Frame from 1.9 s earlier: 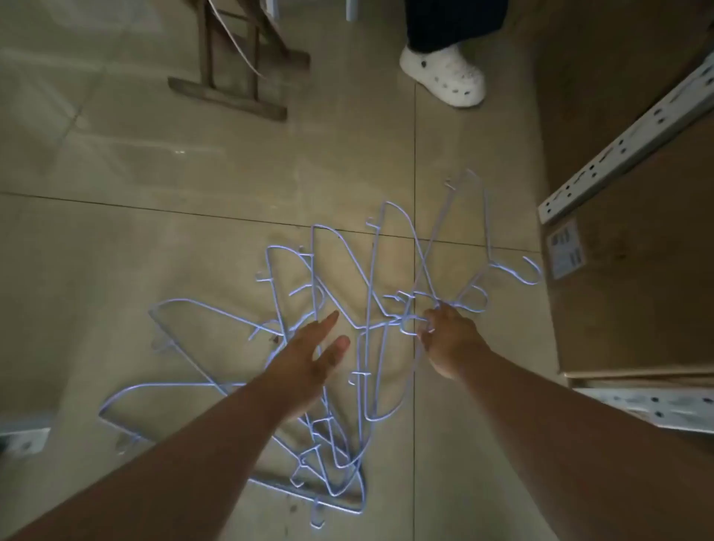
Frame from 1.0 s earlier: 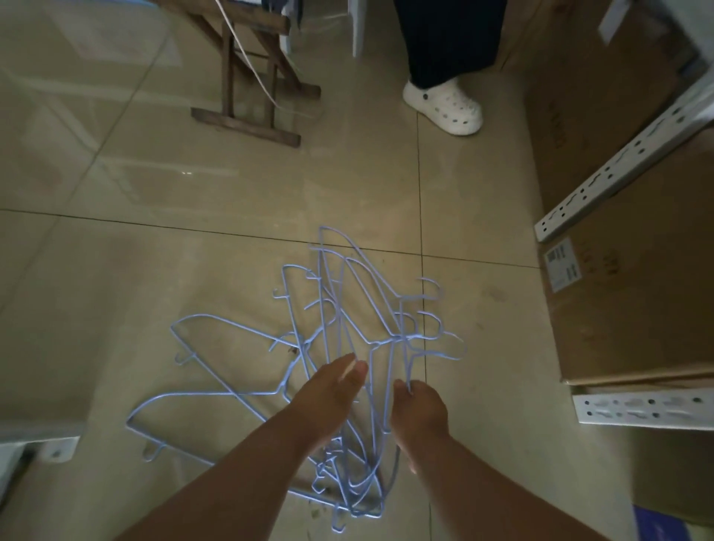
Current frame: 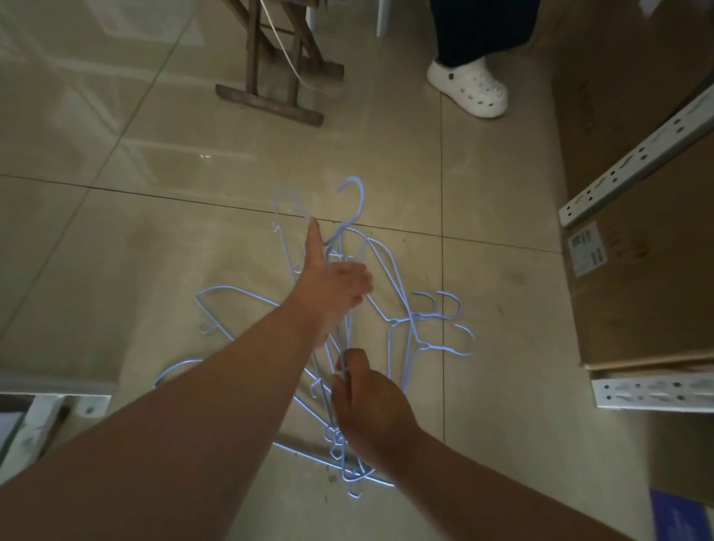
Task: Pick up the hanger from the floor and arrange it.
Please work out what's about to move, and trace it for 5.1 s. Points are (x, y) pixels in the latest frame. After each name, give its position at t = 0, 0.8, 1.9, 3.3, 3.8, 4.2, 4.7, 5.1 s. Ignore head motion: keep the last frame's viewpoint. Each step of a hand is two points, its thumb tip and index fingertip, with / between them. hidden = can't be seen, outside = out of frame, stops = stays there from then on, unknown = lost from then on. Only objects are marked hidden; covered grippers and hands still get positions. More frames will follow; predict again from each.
bunch of light blue hangers: hidden hidden (295, 372) (290, 372) (283, 365) (293, 368) (288, 372) (268, 369)
light blue hanger: (321, 284) (268, 358) hidden hidden hidden hidden hidden hidden
light blue hanger: (377, 321) (377, 321) (377, 321) (340, 318) hidden hidden hidden hidden
light blue hanger: (351, 335) (351, 335) (351, 335) (351, 335) (351, 335) (351, 335) (357, 345) (335, 334)
left hand: (372, 281)/(327, 227) (269, 282)/(265, 340) (305, 333)/(306, 296) (294, 323)/(287, 286) (287, 317)/(278, 280) (288, 318)/(279, 289) (280, 322)/(281, 304) (260, 320)/(254, 306)
right hand: (336, 371)/(338, 370) (405, 364)/(418, 368) (286, 352)/(277, 308) (344, 351)/(343, 350) (300, 386)/(286, 359) (295, 395)/(292, 388) (385, 382)/(401, 369) (352, 383)/(352, 375)

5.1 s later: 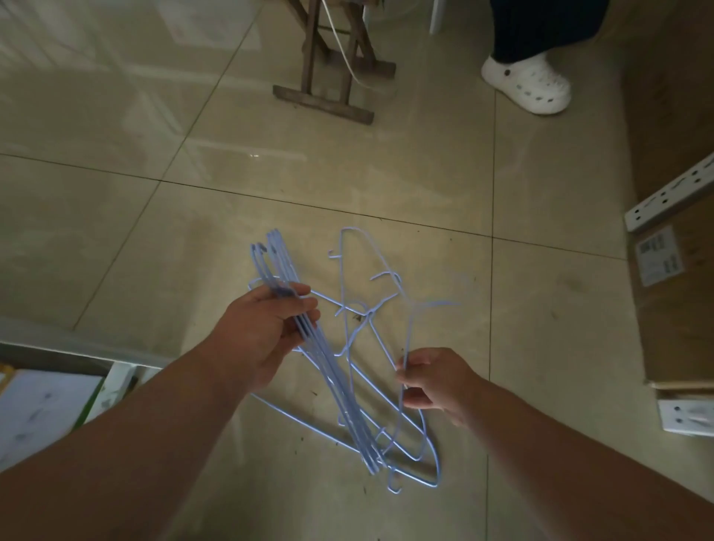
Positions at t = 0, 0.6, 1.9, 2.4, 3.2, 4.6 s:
bunch of light blue hangers: (321, 355) (323, 361) (299, 352) (309, 351) (323, 360) (290, 374)
light blue hanger: (348, 348) (348, 348) (363, 316) (326, 321) hidden hidden
light blue hanger: (321, 399) (321, 399) (321, 399) (321, 399) (321, 399) (399, 359)
left hand: (315, 307)/(311, 294) (320, 308)/(320, 286) (298, 302)/(300, 287) (307, 297)/(301, 273) (317, 312)/(318, 293) (296, 316)/(294, 305)
right hand: (397, 378)/(396, 371) (336, 380)/(324, 376) (396, 399)/(396, 388) (340, 393)/(330, 372) (329, 404)/(319, 393) (406, 396)/(421, 401)

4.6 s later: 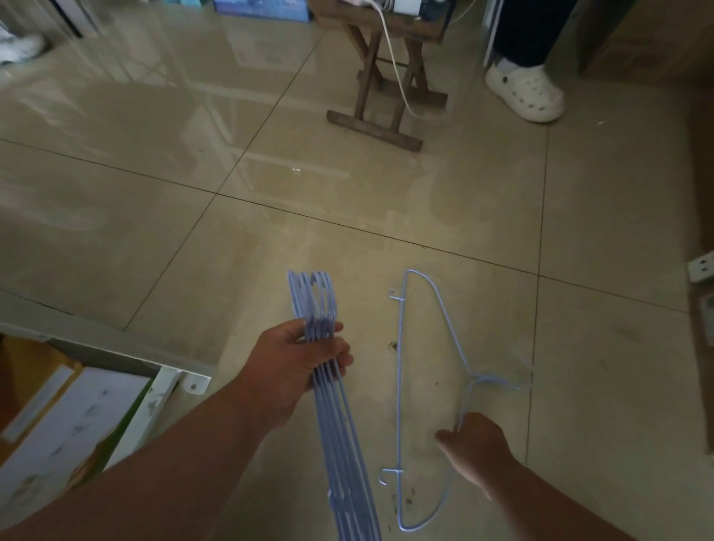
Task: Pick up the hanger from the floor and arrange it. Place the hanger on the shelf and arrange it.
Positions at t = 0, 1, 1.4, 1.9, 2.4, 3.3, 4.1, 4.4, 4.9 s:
bunch of light blue hangers: (331, 402) (427, 374) hidden hidden hidden hidden hidden hidden hidden
left hand: (341, 343)/(340, 332) (457, 340)/(450, 318) unknown
right hand: (439, 434)/(456, 442) (425, 415)/(411, 403) unknown

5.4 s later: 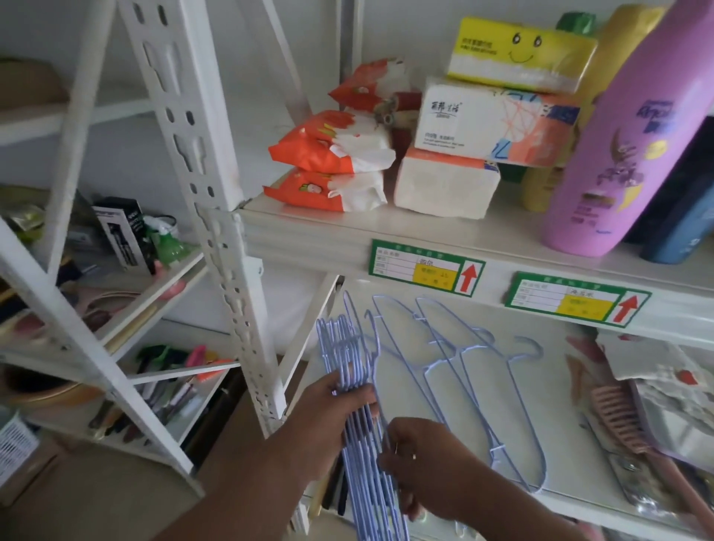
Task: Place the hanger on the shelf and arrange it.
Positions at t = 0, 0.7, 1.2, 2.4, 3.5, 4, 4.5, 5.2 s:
bunch of light blue hangers: (363, 429) (365, 436) (368, 447) (376, 473) (372, 472) (368, 469) (361, 466) (361, 466)
light blue hanger: (435, 374) (435, 374) (436, 381) (411, 433) hidden hidden hidden hidden
light blue hanger: (489, 385) (489, 385) (489, 385) (489, 385) (489, 385) (438, 374) (434, 372) (387, 464)
left hand: (377, 390)/(375, 392) (374, 396)/(379, 391) (382, 423)/(383, 414) (391, 420)/(389, 408) (377, 426)/(389, 407) (383, 434)/(389, 412) (373, 423)/(373, 398) (365, 414)/(368, 388)
right hand: (382, 466)/(399, 464) (375, 466)/(375, 459) (433, 403)/(442, 421) (427, 476)/(420, 468) (369, 506)/(361, 515) (473, 417)/(479, 418) (459, 416)/(460, 421) (403, 515)/(408, 512)

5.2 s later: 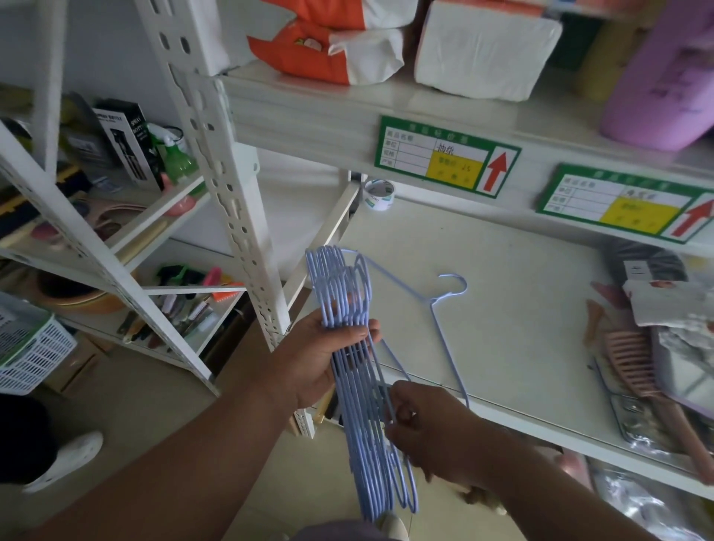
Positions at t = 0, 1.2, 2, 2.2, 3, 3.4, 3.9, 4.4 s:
bunch of light blue hangers: (357, 379) (352, 381) (351, 377) (353, 377) (355, 377) (362, 379) (399, 376) (434, 365)
left hand: (365, 332)/(371, 307) (361, 327)/(365, 317) (358, 327)/(360, 318) (359, 328)/(364, 314) (364, 326)/(370, 320) (367, 323)/(372, 318) (409, 320)/(414, 315) (435, 321)/(448, 308)
right hand: (394, 426)/(400, 423) (440, 344)/(452, 329) (446, 367)/(438, 356) (429, 374)/(418, 360) (355, 407)/(344, 403) (346, 422)/(335, 422) (382, 410)/(372, 413) (422, 393)/(424, 403)

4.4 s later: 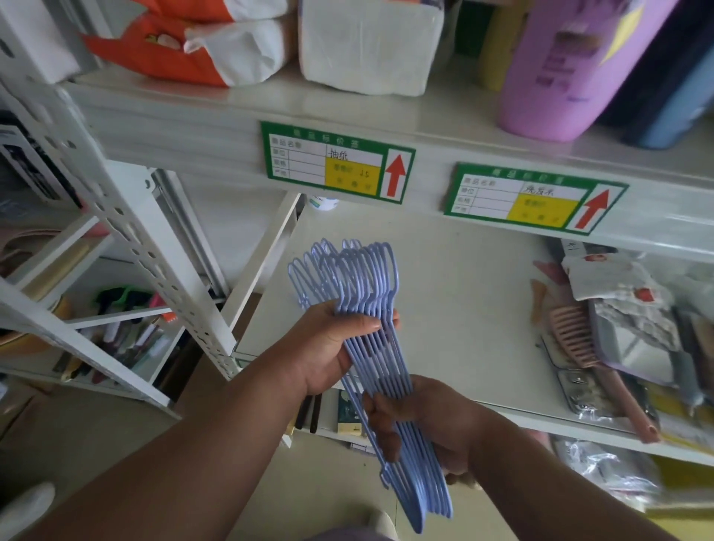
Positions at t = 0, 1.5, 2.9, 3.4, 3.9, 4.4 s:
bunch of light blue hangers: (379, 374) (390, 336) (387, 346) (389, 339) (394, 316) (393, 314)
left hand: (377, 327)/(389, 311) (325, 280)/(338, 277) (322, 327)/(309, 324) (302, 314)/(306, 316) (306, 290)/(312, 293) (341, 294)/(316, 277)
right hand: (369, 404)/(371, 416) (419, 360)/(416, 325) (449, 337)/(453, 336) (451, 336)/(454, 332) (450, 315)/(454, 310) (436, 318)/(456, 305)

